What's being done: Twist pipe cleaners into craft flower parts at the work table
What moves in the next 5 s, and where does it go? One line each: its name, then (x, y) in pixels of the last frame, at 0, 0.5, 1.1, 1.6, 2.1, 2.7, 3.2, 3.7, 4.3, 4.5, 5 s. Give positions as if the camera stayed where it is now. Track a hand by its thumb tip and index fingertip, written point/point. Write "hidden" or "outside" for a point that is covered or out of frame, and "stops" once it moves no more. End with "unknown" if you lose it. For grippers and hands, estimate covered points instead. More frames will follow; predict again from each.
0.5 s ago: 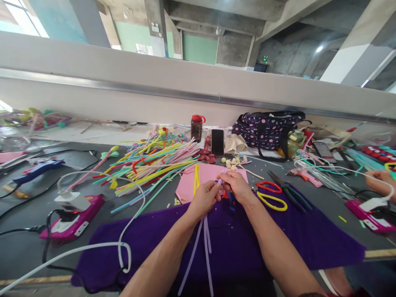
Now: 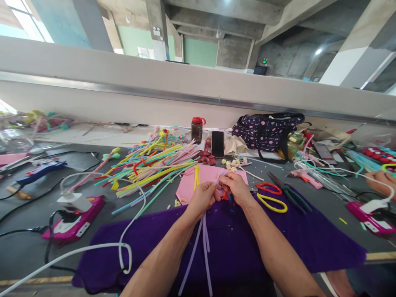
lilac pipe cleaners: (204, 224) (203, 223) (202, 223) (202, 221) (214, 207) (210, 212) (210, 213) (209, 212) (208, 212) (205, 214) (199, 219)
red and yellow handled scissors: (269, 196) (269, 196) (269, 196) (269, 196) (269, 196) (269, 196) (269, 196) (279, 191) (289, 187) (243, 179) (229, 186)
left hand: (218, 183)/(220, 189) (217, 183)/(220, 188) (219, 184)/(221, 189) (220, 184)/(222, 190) (224, 196)/(221, 204) (218, 185)/(220, 190) (216, 182)/(218, 187) (215, 181)/(217, 186) (209, 178)/(211, 182) (204, 175)/(206, 178) (201, 175)/(205, 169)
right hand: (221, 177)/(222, 183) (219, 178)/(221, 184) (220, 178)/(223, 185) (220, 178)/(222, 184) (233, 170)/(234, 175) (227, 175)/(226, 182) (279, 201)/(265, 189) (289, 196)/(275, 182) (275, 189)/(275, 172) (234, 184)/(233, 172) (225, 196)/(223, 181)

